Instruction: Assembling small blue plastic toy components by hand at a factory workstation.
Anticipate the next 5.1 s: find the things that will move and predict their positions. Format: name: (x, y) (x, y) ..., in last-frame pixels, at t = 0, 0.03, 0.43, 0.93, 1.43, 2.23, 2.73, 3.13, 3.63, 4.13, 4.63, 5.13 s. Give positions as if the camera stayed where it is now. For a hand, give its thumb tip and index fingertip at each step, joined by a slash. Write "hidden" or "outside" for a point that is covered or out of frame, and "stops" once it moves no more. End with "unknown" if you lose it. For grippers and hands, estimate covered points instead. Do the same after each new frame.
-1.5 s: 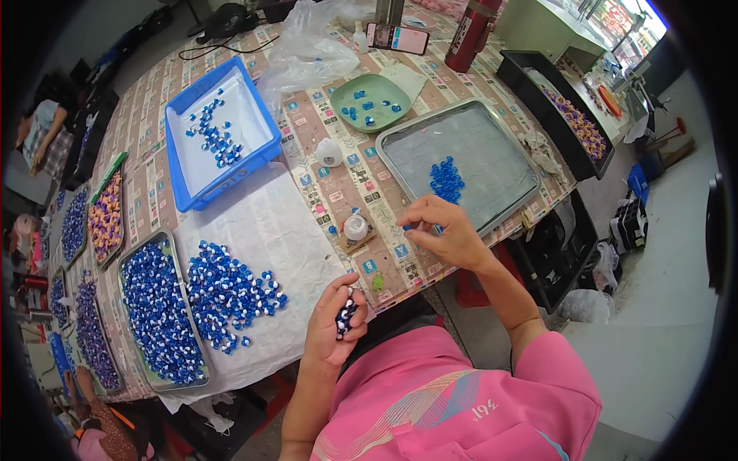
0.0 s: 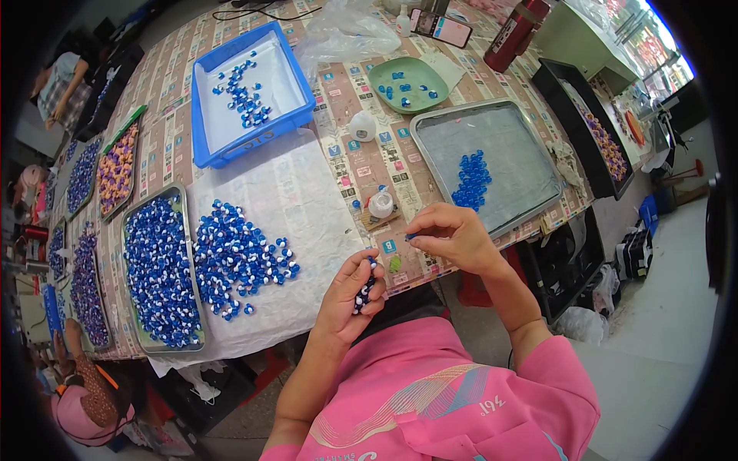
handful of blue-and-white plastic parts: (363, 294) (361, 295) (351, 297) (347, 301) (348, 300) (349, 289) (294, 277) (293, 272) (343, 296) (353, 294) (344, 299) (341, 298)
small translucent blue cap: (408, 237) (408, 236) (396, 208) (383, 198) (379, 252) (378, 266) (287, 239) (273, 181) stops
small translucent blue cap: hidden hidden hidden hidden hidden hidden hidden hidden (470, 161) (414, 213) (377, 205) (370, 210)
blue-and-white plastic toy part: (372, 262) (372, 262) (368, 264) (369, 264) (370, 261) (374, 266) (285, 242) (273, 181) stops
left hand: (359, 263)/(371, 254) (358, 263)/(371, 253) (347, 265)/(359, 257) (342, 268)/(357, 261) (349, 267)/(360, 254) (365, 270)/(368, 261) (288, 245)/(292, 232) (277, 246)/(289, 229) (337, 264)/(351, 257) (352, 263)/(365, 252) (343, 267)/(355, 255) (340, 264)/(352, 254)
right hand: (415, 246)/(409, 232) (414, 244)/(408, 231) (399, 216)/(393, 205) (377, 204)/(372, 195) (377, 258)/(368, 246) (386, 271)/(379, 264) (461, 182)/(458, 169) (481, 160)/(475, 152) (475, 169)/(471, 154) (422, 219)/(417, 208) (388, 209)/(379, 199) (379, 212)/(372, 203)

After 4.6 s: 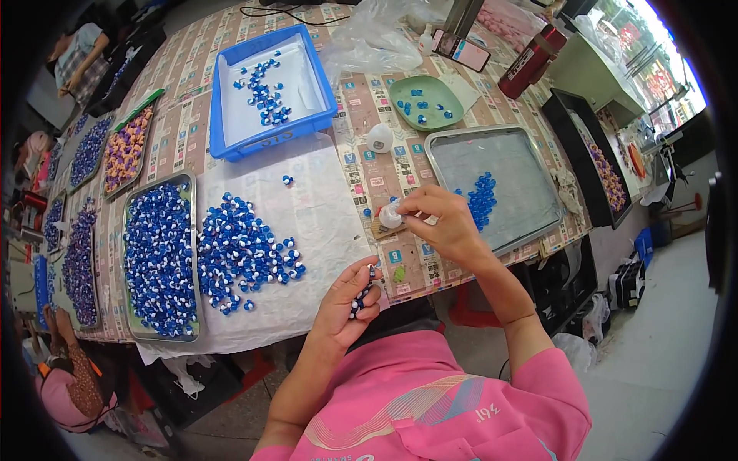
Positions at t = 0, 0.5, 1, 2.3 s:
small translucent blue cap: (400, 213) (393, 217) (386, 265) (389, 276)
left hand: (361, 270)/(373, 260) (359, 266)/(370, 258) (372, 266)/(386, 261) (376, 272)/(382, 278)
right hand: (410, 219)/(403, 208) (402, 220)/(397, 211) (401, 272)/(394, 262) (403, 280)/(397, 268)

